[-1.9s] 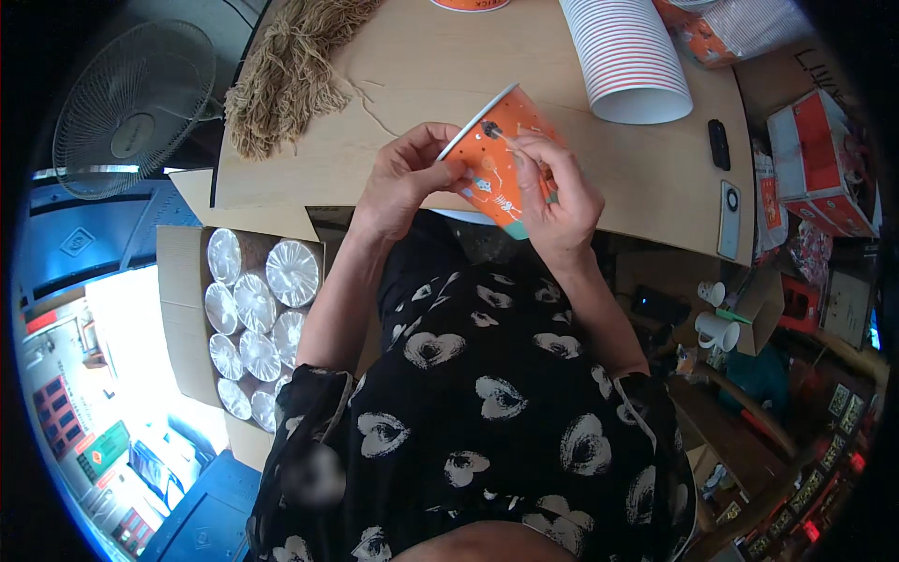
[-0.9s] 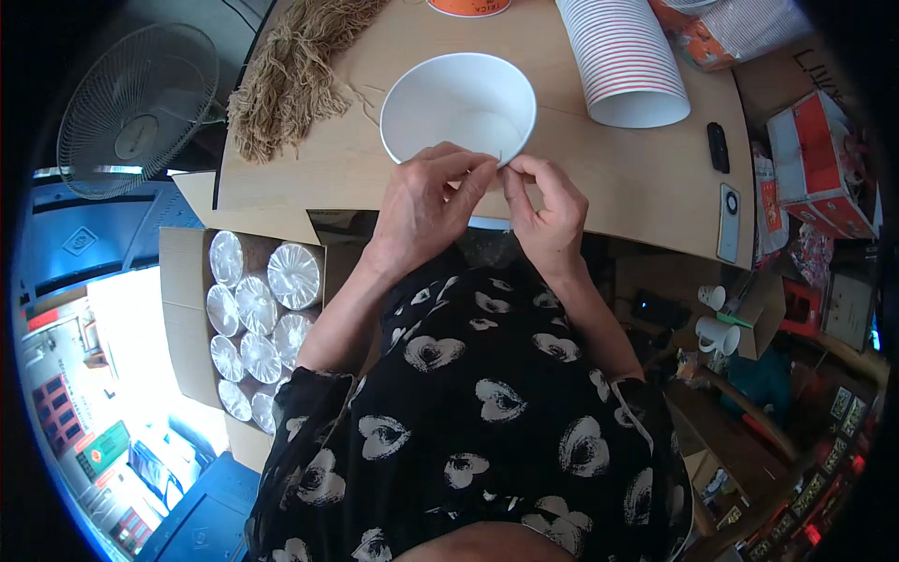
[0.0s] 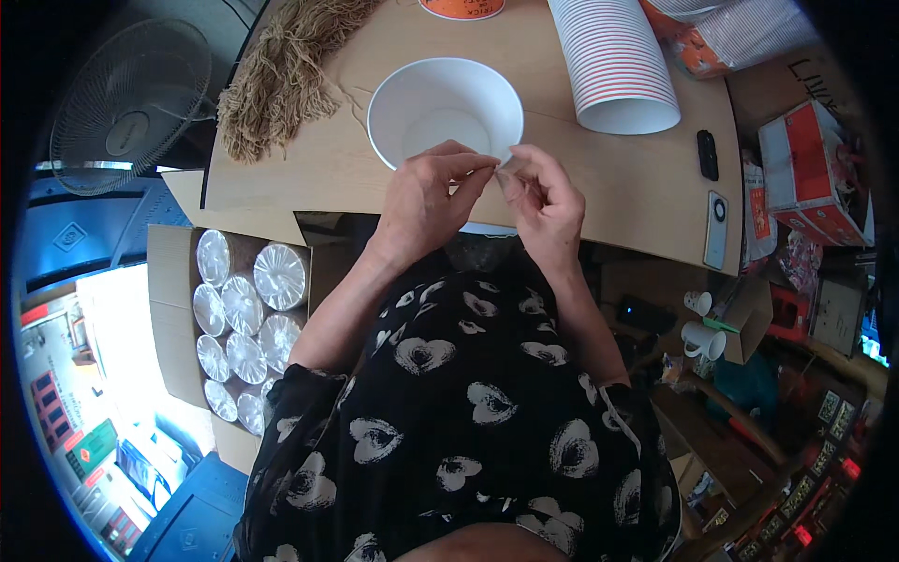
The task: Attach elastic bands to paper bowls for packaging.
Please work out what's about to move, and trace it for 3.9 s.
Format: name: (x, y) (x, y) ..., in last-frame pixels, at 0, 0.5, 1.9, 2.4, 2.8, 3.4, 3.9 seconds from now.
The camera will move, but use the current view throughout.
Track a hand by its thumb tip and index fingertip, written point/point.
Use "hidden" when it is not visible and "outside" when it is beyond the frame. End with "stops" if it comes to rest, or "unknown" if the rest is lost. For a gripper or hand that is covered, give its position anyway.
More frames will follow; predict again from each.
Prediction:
tan elastic cord: (499, 167) (499, 163) (585, 170) (572, 167) (557, 159) (538, 162) (523, 138)
left hand: (485, 175)/(494, 164) (482, 170)/(487, 162) (568, 162)/(571, 166) (546, 170)/(546, 168) (534, 168)/(537, 154) (522, 164)/(525, 147) (504, 142)/(512, 143)
right hand: (504, 175)/(513, 154) (514, 160)/(516, 150) (605, 175)/(602, 172) (587, 158)/(581, 152) (573, 146)/(562, 140) (546, 147)/(535, 144) (552, 153)/(550, 141)

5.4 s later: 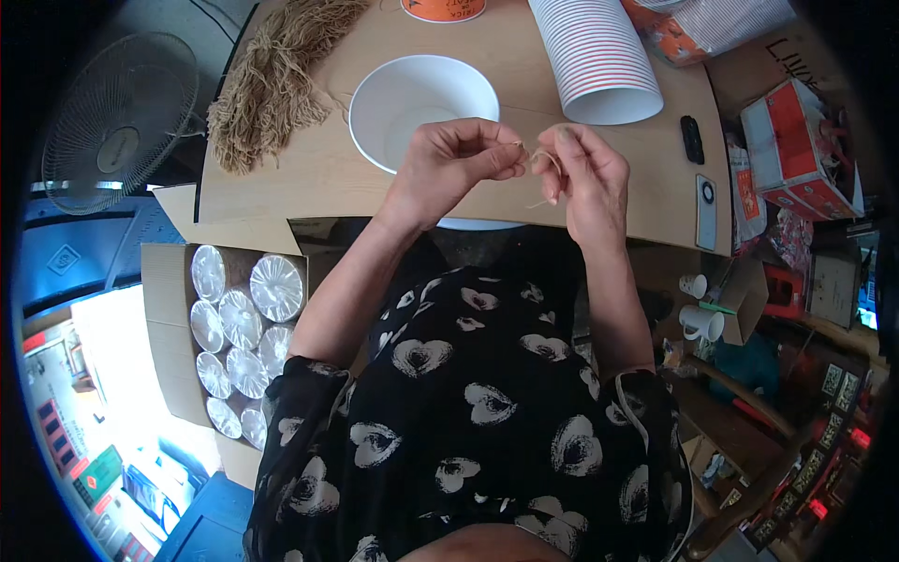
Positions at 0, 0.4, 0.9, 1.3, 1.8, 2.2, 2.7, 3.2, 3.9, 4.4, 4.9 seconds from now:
tan elastic cord: (537, 157) (530, 161) (525, 170) (530, 173) (526, 174) (529, 168) stops
left hand: (512, 150)/(518, 145) (510, 153)/(514, 146) (511, 173)/(508, 163) (512, 173)/(505, 167) (513, 174)/(505, 159) (509, 172)/(499, 146) (511, 172)/(514, 165) (517, 169)/(517, 158) (514, 175)/(513, 163) (514, 175)/(517, 154) (507, 168)/(517, 141)
right hand: (557, 133)/(539, 142) (535, 146)/(527, 143) (529, 165)/(521, 161) (532, 162)/(526, 163) (533, 159)/(521, 154) (537, 154)/(529, 159) (544, 158)/(532, 152) (540, 162)/(530, 157) (536, 158)/(527, 160) stops

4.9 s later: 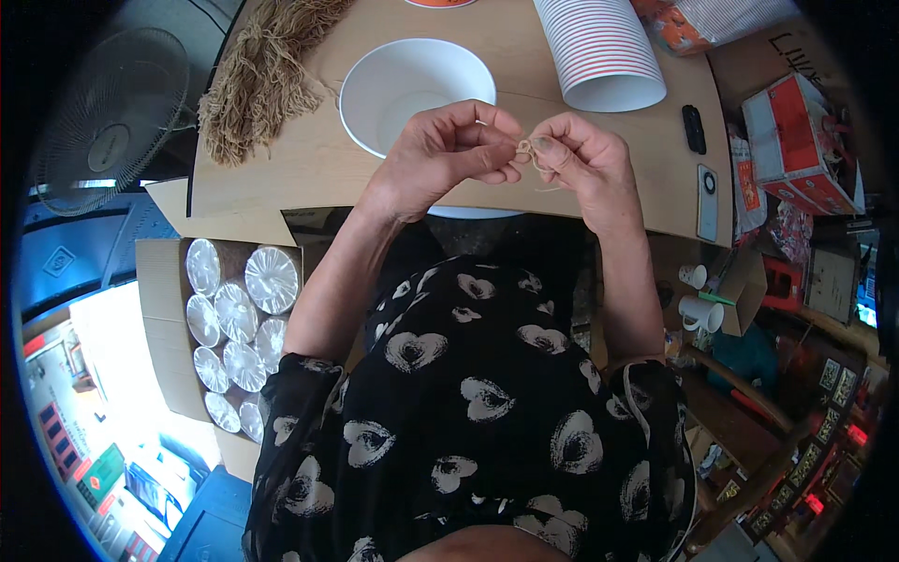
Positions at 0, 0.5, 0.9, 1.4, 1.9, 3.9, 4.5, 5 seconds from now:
orange paper bowl with white interior: (417, 98) (417, 98) (417, 98) (417, 96) (416, 94) (420, 89) (423, 82) (426, 115)
tan elastic cord: (528, 152) (534, 148) (559, 190) (592, 181) (592, 157) (452, 97) (477, 12) (449, 98)
left hand: (505, 156)/(516, 128) (499, 158)/(522, 119) (533, 189)/(540, 182) (471, 160)/(473, 150) (397, 157)/(404, 135) (377, 151)/(372, 125) (387, 135)/(395, 124) (394, 102)/(398, 93)
right hand: (539, 140)/(530, 145) (546, 135)/(541, 139) (573, 197)/(573, 199) (729, 246)/(714, 242) (699, 178)/(688, 177) (461, 103)/(465, 100) (534, 5)/(524, 2) (459, 112)/(468, 107)

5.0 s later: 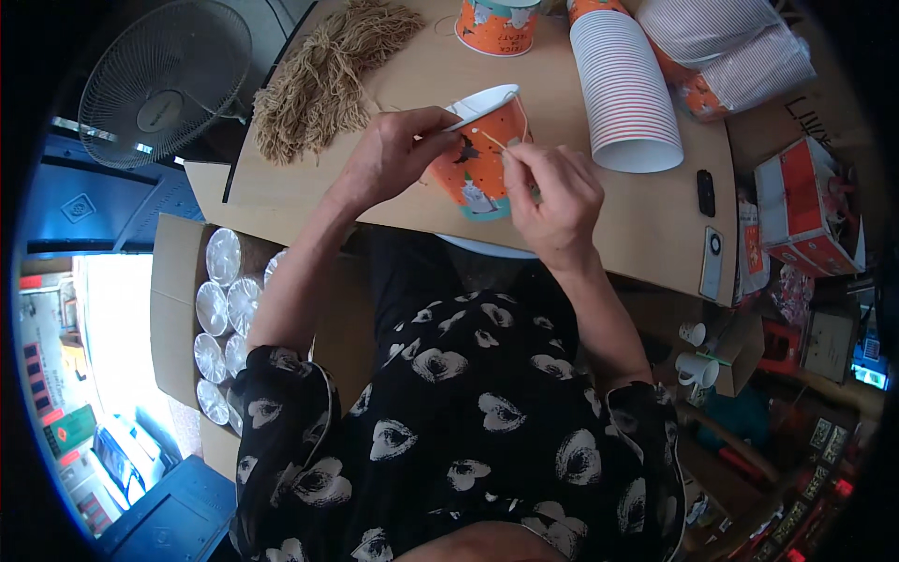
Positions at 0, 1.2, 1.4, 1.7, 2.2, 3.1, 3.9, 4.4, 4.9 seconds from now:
orange paper bowl with white interior: (478, 155) (487, 152) (490, 142) (483, 132) (482, 130) (508, 135) (519, 144) (520, 147) (535, 135)
tan elastic cord: (506, 145) (518, 168) (526, 178) (538, 189) (499, 148) (534, 157) (543, 173) (560, 185) (547, 167)
left hand: (454, 139)/(457, 130) (509, 173)/(506, 176) (519, 182)/(515, 177) (507, 188)/(502, 182) (514, 152)/(521, 157) (540, 151)/(546, 164) (547, 165)/(548, 175) (548, 186)/(552, 196) (521, 167)/(523, 167)
right hand: (511, 158)/(521, 154) (519, 184)/(529, 178) (524, 192)/(533, 184) (564, 195)/(567, 185) (546, 172)/(516, 150) (560, 166)/(560, 159) (560, 181)/(557, 177) (580, 180)/(574, 177) (557, 169)/(554, 171)

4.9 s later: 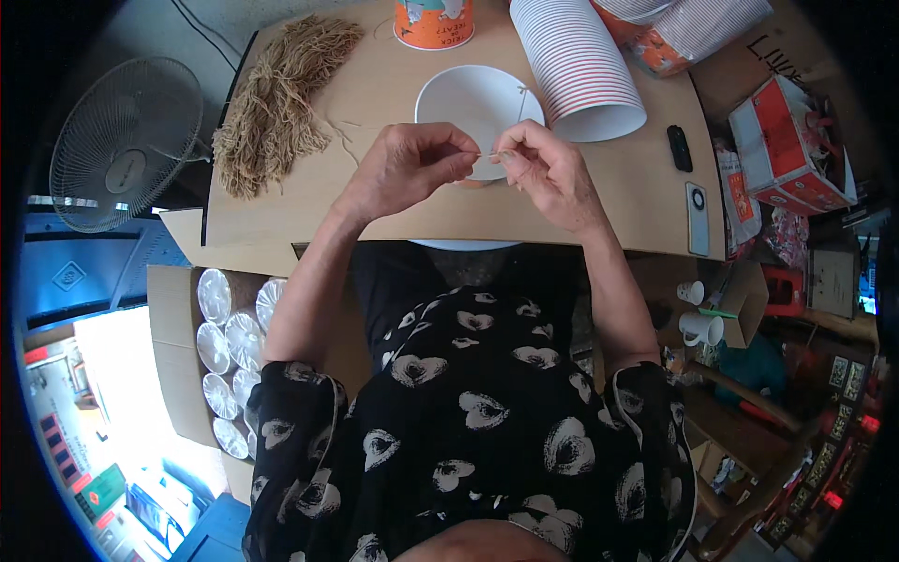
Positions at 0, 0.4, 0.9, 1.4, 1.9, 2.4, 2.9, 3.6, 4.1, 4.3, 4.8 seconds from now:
orange paper bowl with white interior: (479, 124) (475, 132) (476, 137) (477, 139) (481, 141) (482, 146) (481, 148) (487, 152) (488, 150) (486, 150) (494, 154)
tan elastic cord: (496, 155) (490, 153) (485, 148) (483, 150) (482, 153) (478, 154) (479, 160) (479, 151) (478, 155) (478, 156) (480, 170)
right hand: (506, 155)/(505, 157) (504, 145)/(502, 149) (493, 139)/(485, 142) (489, 140)/(484, 142) (485, 142)/(481, 147) (482, 144)/(476, 151) (490, 146)/(484, 149) (480, 150)/(477, 155) (481, 148)/(477, 155) (496, 134)/(489, 131) (481, 180)/(488, 166)

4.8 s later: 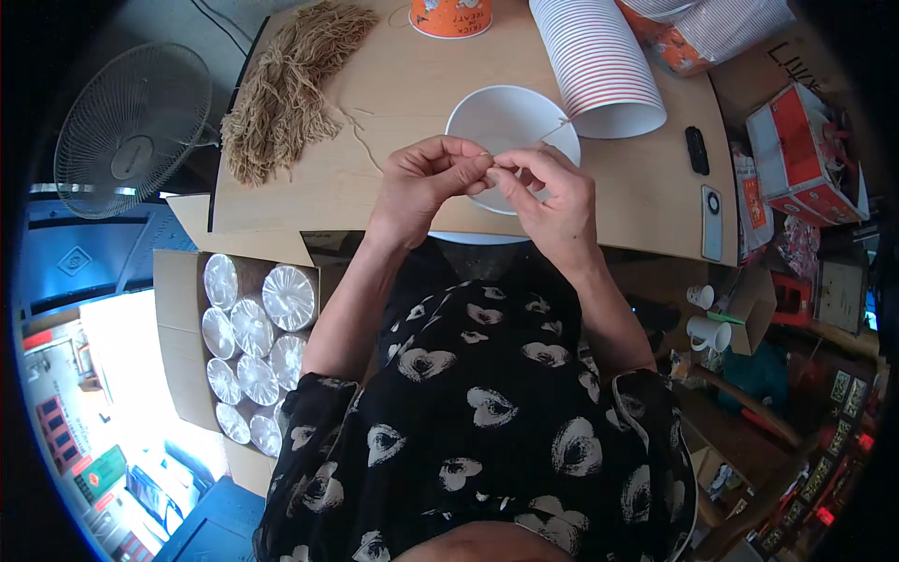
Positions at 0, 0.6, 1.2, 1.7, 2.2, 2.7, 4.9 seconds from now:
tan elastic cord: (496, 163) (496, 160) (498, 162) (497, 165) (501, 173) (504, 176) (584, 166)
left hand: (477, 162)/(482, 155) (482, 166)/(485, 158) (485, 166)/(490, 161) (486, 168)/(488, 162) (489, 177)/(484, 169) (486, 173)/(481, 170) (466, 208)/(472, 200)
right hand: (497, 174)/(504, 159) (502, 168)/(506, 162) (509, 159)/(500, 161) (505, 155)/(496, 152) (503, 171)/(500, 170) (510, 156)/(505, 160) (626, 158)/(619, 155)

